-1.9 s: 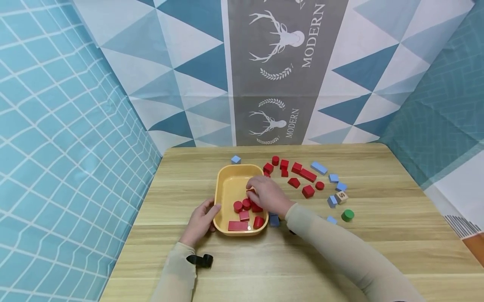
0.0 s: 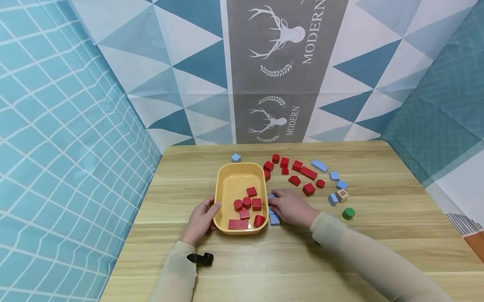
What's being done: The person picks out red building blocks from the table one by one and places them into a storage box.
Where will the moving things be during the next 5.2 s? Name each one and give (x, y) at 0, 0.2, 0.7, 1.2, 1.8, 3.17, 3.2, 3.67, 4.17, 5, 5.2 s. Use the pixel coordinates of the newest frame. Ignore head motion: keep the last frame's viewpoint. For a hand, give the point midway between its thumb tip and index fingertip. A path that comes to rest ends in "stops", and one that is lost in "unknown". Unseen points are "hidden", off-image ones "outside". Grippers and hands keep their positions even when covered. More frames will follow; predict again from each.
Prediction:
light blue square block: (271, 196) (271, 197) hidden hidden hidden (303, 185) stops
red cube block: (309, 190) (309, 190) (309, 190) (309, 190) hidden (238, 192) stops
short red cylinder block: (321, 183) (321, 183) (321, 183) (321, 183) (321, 183) (321, 183) (321, 183) (321, 183) (325, 184) (305, 168) (263, 172)
right hand: (265, 207) (265, 208) (265, 200) (261, 192) (288, 183) (227, 190) (227, 190) (305, 172) (320, 188) (299, 173) (258, 176)

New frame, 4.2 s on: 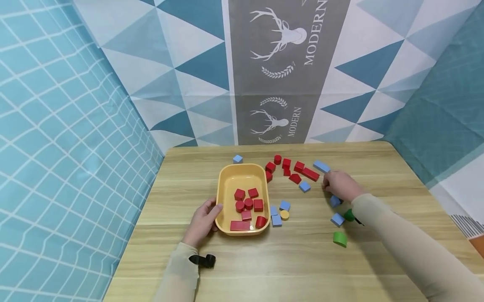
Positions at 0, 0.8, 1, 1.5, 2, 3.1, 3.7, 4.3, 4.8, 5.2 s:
short red cylinder block: (327, 185) (306, 169) (264, 173) (254, 180) stops
red half-round block: (295, 179) (295, 179) (295, 179) (295, 179) (295, 179) (286, 177) (241, 190) (246, 189) stops
right hand: (322, 189) (301, 174) (260, 177) (248, 187) (290, 165) (285, 181) (241, 192) (241, 190) (257, 173) (307, 165)

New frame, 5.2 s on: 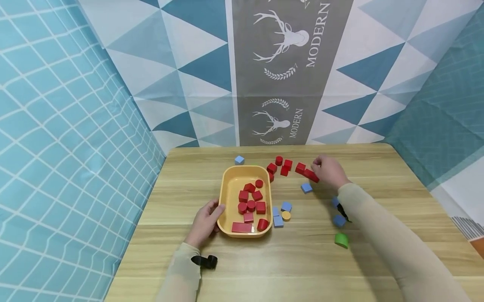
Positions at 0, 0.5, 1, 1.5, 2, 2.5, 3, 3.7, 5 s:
long red rectangular block: (312, 175) (308, 174) (308, 175) (279, 163) (232, 207) (232, 212) stops
red cube block: (271, 177) (271, 177) (271, 177) (271, 177) (271, 177) (271, 177) (273, 180) (276, 184) (229, 200)
right hand: (309, 166) (306, 179) (307, 182) (276, 175) (231, 216) (229, 216) (256, 168) (270, 187) (230, 210)

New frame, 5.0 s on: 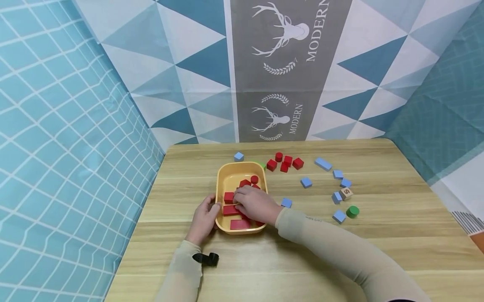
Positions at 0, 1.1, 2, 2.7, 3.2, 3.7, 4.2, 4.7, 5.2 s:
red cube block: (287, 160) (288, 160) (286, 162) (278, 166) (253, 208) stops
red triangular block: (284, 168) (284, 168) (283, 170) (275, 180) (275, 180) (274, 179) (273, 177) (273, 178) (270, 159)
right hand: (230, 207) (285, 165) (282, 166) (272, 167) (244, 212) (254, 178) (267, 180) (267, 182) (260, 163)

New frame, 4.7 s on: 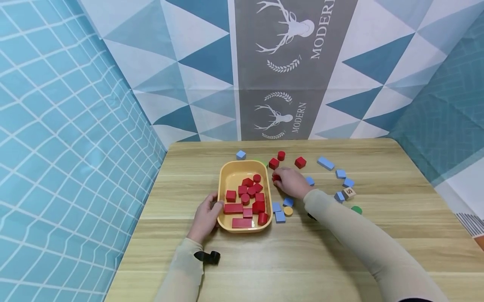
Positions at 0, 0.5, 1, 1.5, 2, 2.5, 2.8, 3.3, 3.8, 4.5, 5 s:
red triangular block: (276, 177) (273, 158) (238, 207) (239, 213) (239, 214) (235, 215) stops
right hand: (270, 181) (263, 162) (229, 209) (229, 212) (230, 213) (229, 213) (229, 212) (229, 211) (230, 209) (230, 209) (224, 226)

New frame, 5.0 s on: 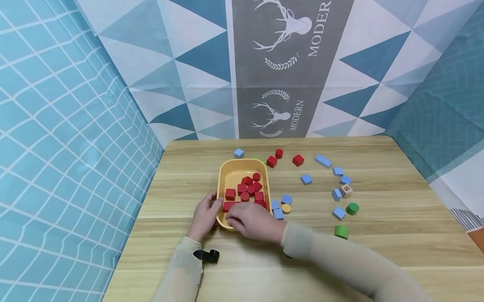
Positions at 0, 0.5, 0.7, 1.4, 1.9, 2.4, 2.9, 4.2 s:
red cube block: (298, 159) (298, 159) (298, 159) (294, 158) (241, 184) stops
red cube block: (271, 161) (271, 161) (271, 161) (271, 161) (271, 161) (272, 162) (274, 150) (246, 178)
right hand: (222, 224) (250, 205) (271, 174) (291, 162) (236, 178) (270, 155) (266, 158) (275, 159)

